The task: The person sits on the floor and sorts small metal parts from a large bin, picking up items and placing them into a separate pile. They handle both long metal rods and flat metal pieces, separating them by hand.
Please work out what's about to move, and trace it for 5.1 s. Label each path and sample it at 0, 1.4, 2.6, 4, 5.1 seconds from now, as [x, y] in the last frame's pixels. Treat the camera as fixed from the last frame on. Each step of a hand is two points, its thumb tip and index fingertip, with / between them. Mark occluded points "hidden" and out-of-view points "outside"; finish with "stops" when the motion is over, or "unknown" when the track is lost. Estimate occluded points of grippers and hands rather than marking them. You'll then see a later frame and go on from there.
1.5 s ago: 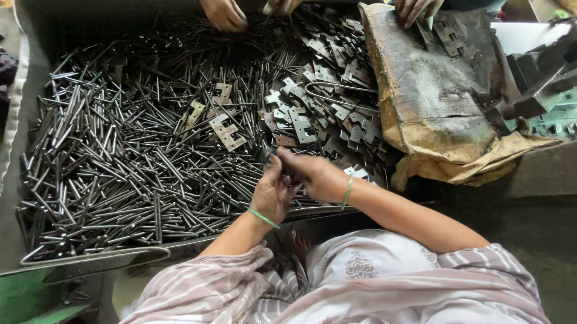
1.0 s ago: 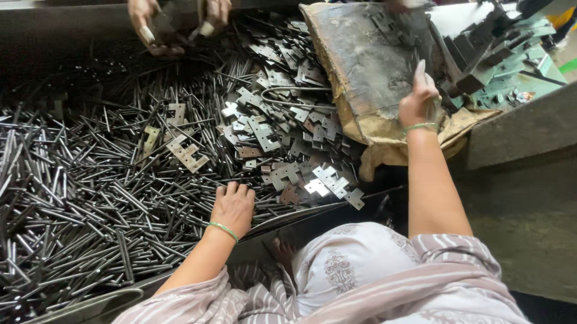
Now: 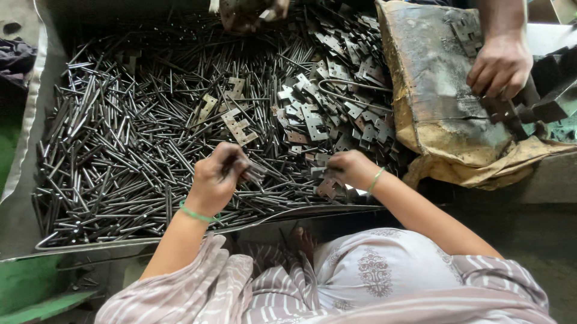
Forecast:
shiny steel hinge: [239, 126] [239, 126] [204, 139] [327, 132] [461, 113]
grey steel hinge: [245, 168] [297, 153] [480, 118] [480, 118] hidden
left hand: [246, 163]/[244, 160] [297, 160]/[296, 152] [225, 151]/[219, 143] [315, 142]/[319, 133] [238, 153]/[234, 132]
right hand: [330, 178]/[330, 175] [320, 173]/[304, 142] [360, 157]/[362, 147] [336, 149]/[331, 125] [368, 157]/[367, 145]

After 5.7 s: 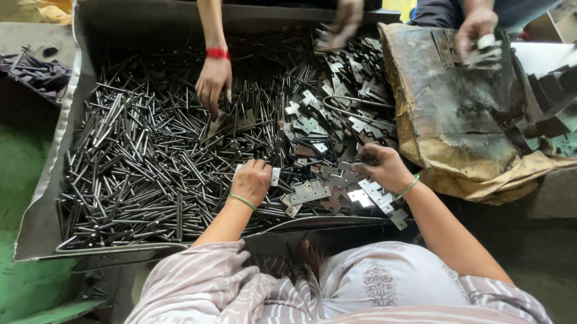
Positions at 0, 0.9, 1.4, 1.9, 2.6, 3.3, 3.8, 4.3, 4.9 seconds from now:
dull steel hinge: [245, 120] [245, 120] [248, 121] [223, 124] [227, 157] [280, 173] [307, 177] [475, 103] [476, 129]
grey steel hinge: [266, 175] [302, 182] [348, 163] [467, 102] [476, 118] [476, 118] [476, 118] hidden hidden
left hand: [265, 175]/[267, 171] [290, 158]/[307, 161] [257, 129]/[242, 116] [260, 127]/[243, 124] [248, 158]/[246, 154] [271, 166]/[274, 165] [282, 153]/[313, 160] [332, 189]/[329, 162] [309, 167]/[314, 158]
right hand: [355, 168]/[357, 160] [313, 190]/[298, 151] [355, 174]/[349, 154] [449, 131]/[461, 101] [331, 205]/[316, 183] [328, 188]/[322, 180] [318, 188]/[300, 171] [467, 126]/[477, 100] [351, 160]/[345, 145]

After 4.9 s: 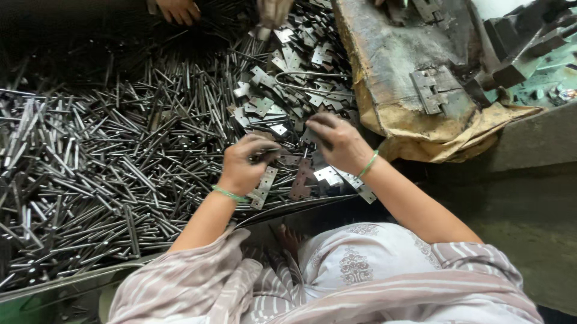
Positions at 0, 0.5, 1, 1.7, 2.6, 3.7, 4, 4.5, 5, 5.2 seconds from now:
rust-tinged steel hinge: [262, 184] [191, 166] [251, 187] [249, 177] [313, 132] [427, 83] stops
brownish steel hinge: hidden hidden hidden hidden hidden [86, 199] [140, 199] [284, 138] [287, 162] [285, 164]
left hand: [270, 157]/[274, 146] [184, 145]/[193, 126] [242, 183]/[244, 181] [241, 159]/[259, 157] [181, 158]/[183, 148] [91, 197]/[92, 184] [111, 179]/[128, 175] [163, 178]/[168, 169] [208, 191]/[207, 189] [208, 196]/[209, 191]
right hand: [313, 143]/[304, 128] [274, 187]/[253, 181] [299, 160]/[288, 152] [266, 181]/[244, 154] [321, 139]/[312, 122] [257, 164]/[250, 140] [264, 157]/[256, 147] [305, 114]/[298, 116] [293, 137]/[291, 140] [287, 145]/[285, 149]

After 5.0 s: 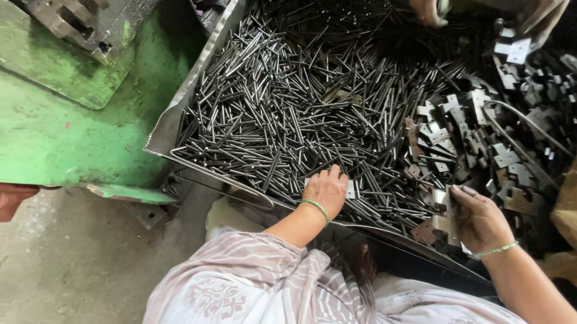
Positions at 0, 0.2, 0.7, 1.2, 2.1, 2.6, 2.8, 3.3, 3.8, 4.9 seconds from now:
brownish steel hinge: [446, 216] [441, 215] [417, 180] [396, 192] [490, 193] [576, 184] outside outside outside hidden
silver hinge leaf: [347, 189] [343, 195] [323, 173] [378, 181] hidden hidden hidden hidden hidden hidden
tarnished steel hinge: [344, 97] [344, 97] [344, 97] [344, 97] hidden hidden hidden [344, 154] [366, 202] [367, 187]
left hand: [339, 186]/[339, 183] [338, 191]/[341, 187] [332, 160]/[334, 158] [385, 165]/[402, 178] [344, 122]/[344, 114] [382, 169]/[392, 163] [373, 178]/[383, 172] [366, 147]/[375, 141] [365, 200]/[372, 194] [361, 170]/[382, 179]
right hand: [454, 189]/[450, 191] [441, 192]/[434, 194] [414, 195]/[410, 174] [393, 211]/[392, 168] [493, 213]/[489, 186] [568, 192]/[575, 171] outside [476, 207]/[490, 170] [492, 202]/[484, 187] [377, 197]/[379, 157]

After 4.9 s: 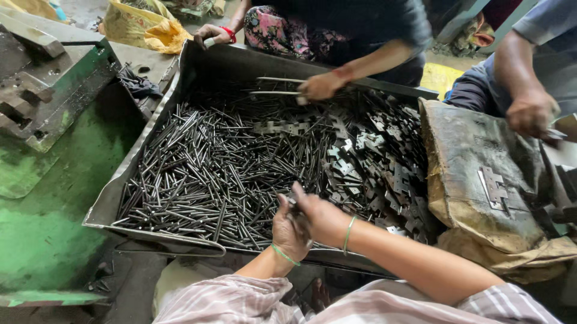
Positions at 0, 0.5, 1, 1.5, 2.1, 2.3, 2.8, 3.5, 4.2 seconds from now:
tarnished steel hinge: [298, 214] [329, 203] [345, 204] [344, 212] stops
left hand: [286, 195]/[304, 199] [249, 210]/[249, 189] unknown
right hand: [305, 216]/[298, 183] [341, 206]/[335, 190] [354, 217]/[346, 198] [352, 219]/[343, 202] stops

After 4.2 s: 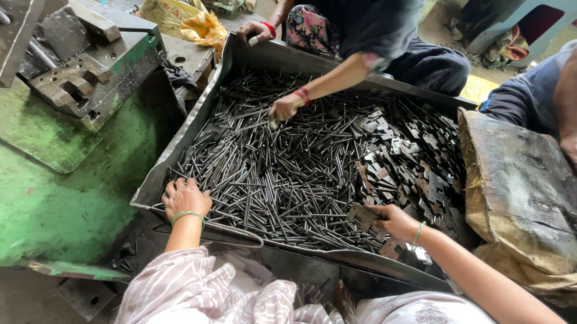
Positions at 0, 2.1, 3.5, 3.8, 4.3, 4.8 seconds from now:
left hand: [208, 192]/[193, 185] [212, 194]/[200, 186] [203, 200]/[188, 197] [206, 201]/[192, 197] [207, 200]/[193, 195] [183, 207]/[171, 203]
right hand: [374, 224]/[364, 206] [384, 253]/[369, 223] [367, 270]/[352, 248] [370, 269]/[354, 247] [372, 268]/[357, 247] [369, 262]/[352, 241]

